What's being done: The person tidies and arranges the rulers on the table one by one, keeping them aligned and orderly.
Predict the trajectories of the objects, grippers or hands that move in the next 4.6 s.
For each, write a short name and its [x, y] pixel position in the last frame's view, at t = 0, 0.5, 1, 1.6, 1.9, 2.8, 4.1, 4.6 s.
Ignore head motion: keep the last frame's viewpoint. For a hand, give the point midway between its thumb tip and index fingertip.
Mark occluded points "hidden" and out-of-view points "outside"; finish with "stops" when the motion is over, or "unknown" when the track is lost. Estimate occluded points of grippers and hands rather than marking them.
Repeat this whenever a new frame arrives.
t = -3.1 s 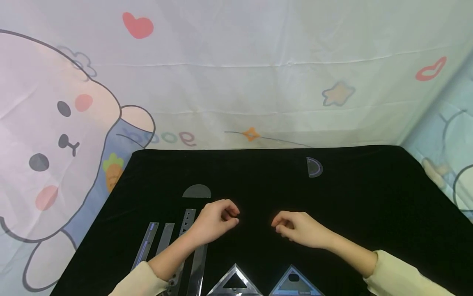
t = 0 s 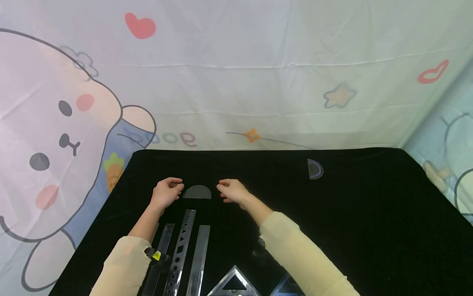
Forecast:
clear protractor: [197, 192] [197, 192] [199, 192] [200, 192] [201, 192] [204, 192] [217, 201] [227, 208]
left hand: [184, 180] [187, 180] [191, 180] [193, 181] [194, 182] [197, 185] [210, 195] [220, 202]
right hand: [218, 182] [212, 182] [211, 183] [212, 183] [212, 182] [214, 183] [223, 190] [232, 199]

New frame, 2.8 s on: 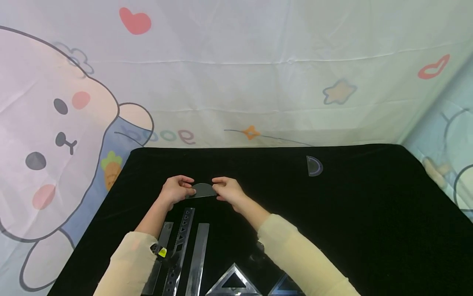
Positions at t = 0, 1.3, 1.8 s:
clear protractor: [202, 191] [215, 199] [226, 206]
left hand: [195, 184] [209, 193] [219, 200]
right hand: [213, 181] [222, 188] [231, 197]

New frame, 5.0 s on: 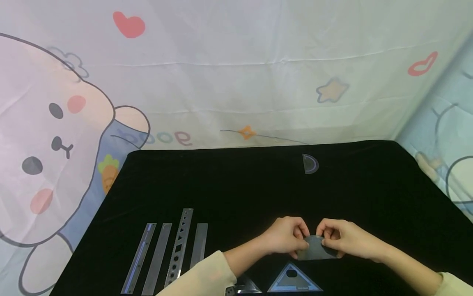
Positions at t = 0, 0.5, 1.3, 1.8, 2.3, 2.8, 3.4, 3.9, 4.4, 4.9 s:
clear protractor: [316, 248] [330, 259] [347, 275] stops
left hand: [301, 237] [314, 248] [329, 260] [331, 261] [330, 262] [330, 262] [329, 261] [327, 255] [319, 235] [305, 211]
right hand: [313, 234] [326, 243] [342, 257] [344, 261] [342, 261] [342, 262] [341, 260] [338, 249] [334, 229] [331, 209]

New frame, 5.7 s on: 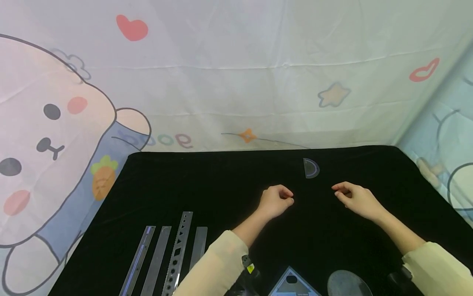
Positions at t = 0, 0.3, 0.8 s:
left hand: [287, 194] [285, 189] [285, 181]
right hand: [327, 188] [326, 180] [320, 171]

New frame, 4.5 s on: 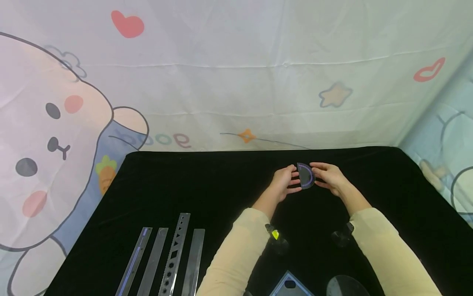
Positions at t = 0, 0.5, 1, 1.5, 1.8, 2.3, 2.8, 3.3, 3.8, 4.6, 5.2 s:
purple-rimmed protractor: [305, 176] [306, 178] [307, 181] [308, 187] [310, 192] [311, 196] [310, 195] [322, 206] [329, 218] [347, 233] [364, 246]
left hand: [290, 166] [292, 167] [292, 168] [296, 175] [296, 180] [297, 186] [296, 188] [305, 196] [315, 208] [331, 223] [346, 235]
right hand: [305, 164] [304, 166] [304, 168] [302, 173] [302, 175] [304, 178] [310, 186] [319, 195] [324, 204] [340, 217] [356, 230]

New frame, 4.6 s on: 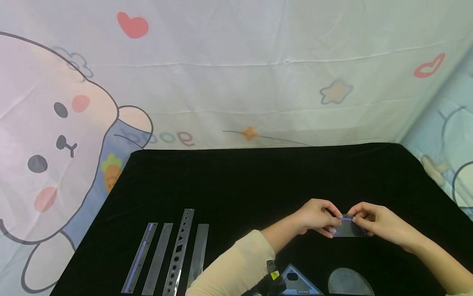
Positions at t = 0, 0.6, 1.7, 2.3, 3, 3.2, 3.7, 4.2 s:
purple-rimmed protractor: [348, 227] [364, 240] [392, 272] [399, 280] stops
left hand: [333, 217] [347, 229] [372, 258] [379, 266] stops
right hand: [341, 212] [357, 225] [384, 253] [392, 262] stops

